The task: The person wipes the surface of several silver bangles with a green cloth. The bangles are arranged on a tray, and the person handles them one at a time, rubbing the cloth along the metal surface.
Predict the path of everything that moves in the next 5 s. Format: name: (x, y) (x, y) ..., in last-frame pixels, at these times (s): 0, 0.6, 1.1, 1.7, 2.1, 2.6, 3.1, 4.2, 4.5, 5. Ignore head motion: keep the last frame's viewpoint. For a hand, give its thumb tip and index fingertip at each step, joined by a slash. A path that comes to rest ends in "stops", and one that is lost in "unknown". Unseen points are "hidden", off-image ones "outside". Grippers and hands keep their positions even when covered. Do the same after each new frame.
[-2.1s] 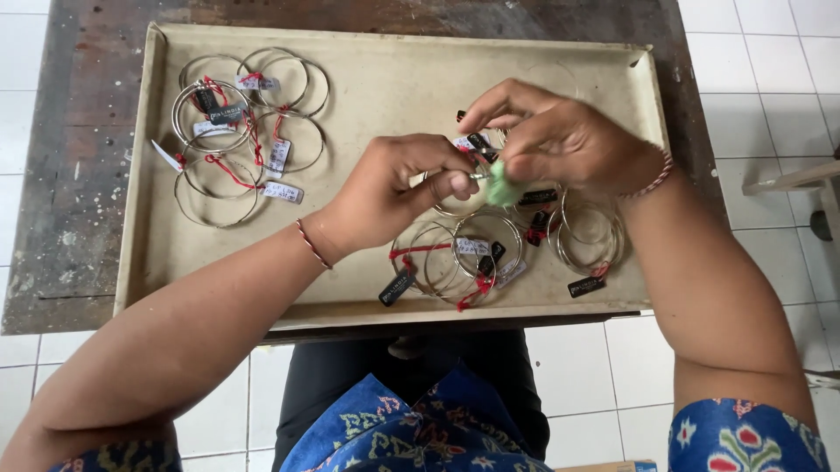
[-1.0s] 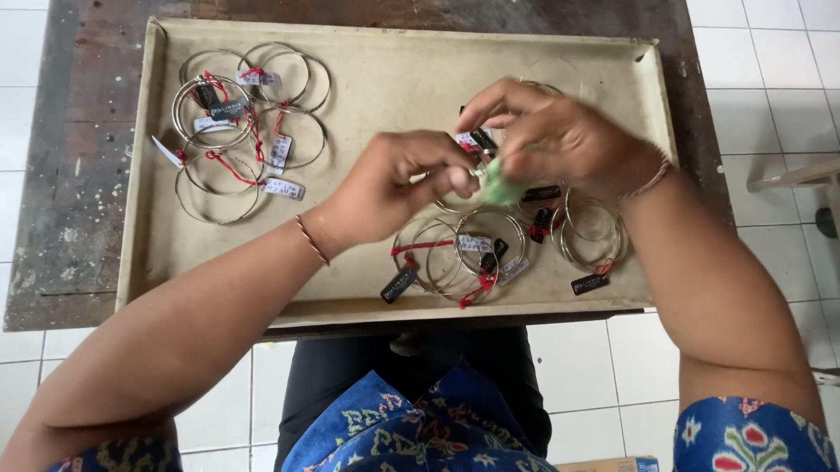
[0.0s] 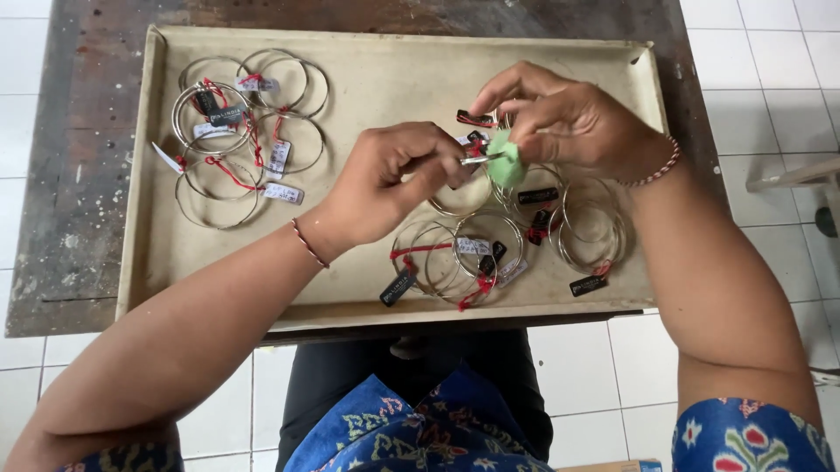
green cloth: (504, 160) (491, 171) (491, 170) (503, 169) (500, 168) (499, 162) (502, 162) (490, 174) (504, 164) (490, 177)
left hand: (446, 166)/(459, 179) (465, 163)/(456, 171) (462, 157)/(464, 171) (462, 166)/(463, 178) (464, 165)/(463, 177) (453, 153)/(462, 172) (464, 166)/(468, 177) stops
right hand: (521, 149)/(509, 162) (501, 159)/(498, 173) (494, 155)/(495, 169) (515, 157)/(509, 169) (510, 157)/(507, 172) (515, 153)/(507, 165) (518, 151)/(511, 162) (498, 162)/(492, 170) (517, 150)/(515, 163) (495, 161)/(497, 174)

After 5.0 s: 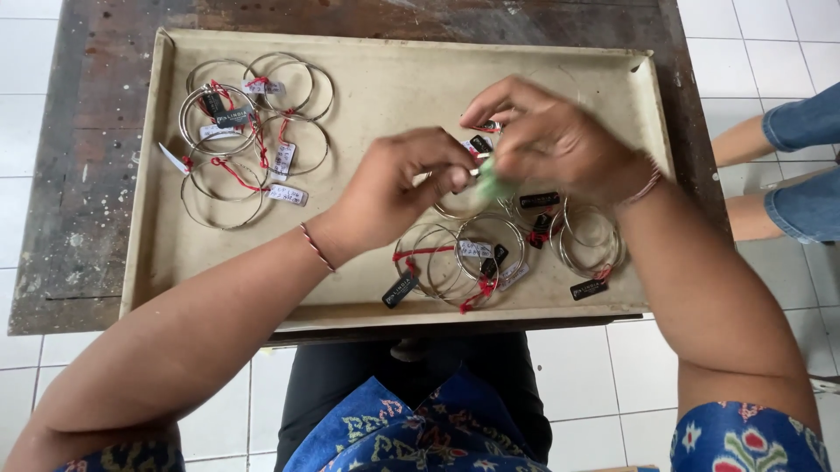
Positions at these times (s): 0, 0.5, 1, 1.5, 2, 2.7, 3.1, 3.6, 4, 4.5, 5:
green cloth: (491, 182) (487, 196) (493, 191) (494, 173) (482, 194) (492, 186) (487, 191) (501, 168) (502, 165) (472, 186) (490, 176)
right hand: (496, 167)/(498, 180) (483, 189)/(499, 198) (505, 179)/(502, 195) (506, 167)/(503, 176) (482, 186)/(495, 196) (504, 170)/(505, 187) (498, 179)/(493, 190) (515, 164)/(510, 175) (524, 161)/(511, 167) (479, 179)/(482, 187) (502, 170)/(502, 180)

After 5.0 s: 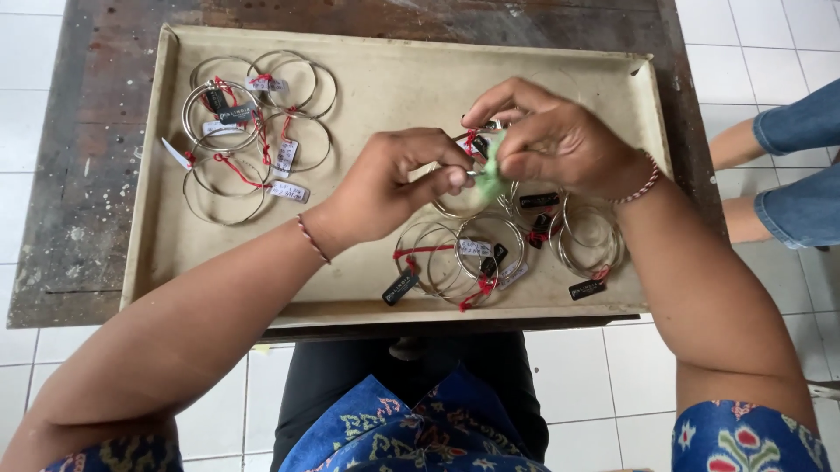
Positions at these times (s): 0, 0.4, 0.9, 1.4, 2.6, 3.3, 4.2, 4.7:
left hand: (468, 174)/(474, 177) (461, 189)/(466, 193) (462, 172)/(466, 174) (467, 175)/(473, 173) (463, 169)/(468, 177) (466, 168)/(470, 174) (459, 164)/(464, 174) (470, 171)/(476, 172)
right hand: (503, 169)/(503, 179) (514, 167)/(508, 168) (483, 170)/(488, 172) (497, 172)/(497, 177) (512, 166)/(506, 170) (508, 169)/(503, 169) (521, 157)/(506, 160) (504, 167)/(500, 173)

